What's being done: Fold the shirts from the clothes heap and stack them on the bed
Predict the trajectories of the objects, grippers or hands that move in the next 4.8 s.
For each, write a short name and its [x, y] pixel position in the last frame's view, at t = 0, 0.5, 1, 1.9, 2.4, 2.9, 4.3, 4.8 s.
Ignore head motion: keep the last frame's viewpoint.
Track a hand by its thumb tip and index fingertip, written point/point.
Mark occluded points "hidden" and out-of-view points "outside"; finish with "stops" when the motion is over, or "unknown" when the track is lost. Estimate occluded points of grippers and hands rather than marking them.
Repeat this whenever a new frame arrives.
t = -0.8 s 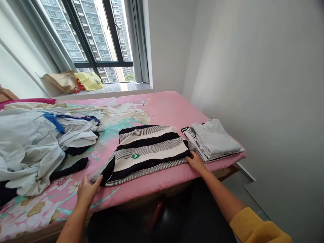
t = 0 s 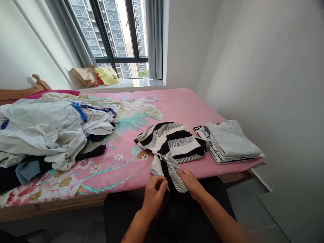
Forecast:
black and cream striped shirt: [170, 147] [171, 145] [171, 147] [171, 153] [173, 156] [162, 169] [173, 62] [174, 114]
left hand: [169, 183]/[170, 183] [159, 172]/[160, 168] [163, 178]/[167, 176] [146, 149]/[145, 144] [131, 146]/[133, 148] [111, 173]/[106, 176] unknown
right hand: [175, 169]/[171, 173] [181, 170]/[180, 171] [169, 177]/[172, 187] [184, 176]/[179, 177] [209, 176]/[204, 174] [208, 202]/[201, 209] unknown

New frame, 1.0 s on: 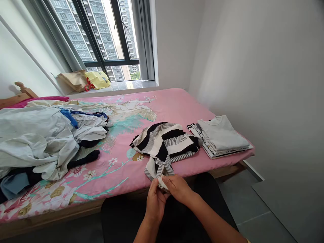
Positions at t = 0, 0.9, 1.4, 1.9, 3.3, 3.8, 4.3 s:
black and cream striped shirt: [164, 146] [164, 153] [165, 155] [154, 169] [150, 66] [160, 115] [165, 140]
left hand: [157, 178]/[160, 176] [140, 151]/[138, 146] [123, 149]/[126, 151] [102, 178]/[97, 182] unknown
right hand: [162, 177]/[166, 186] [177, 174]/[172, 175] [201, 172]/[197, 169] [199, 196]/[193, 204] unknown

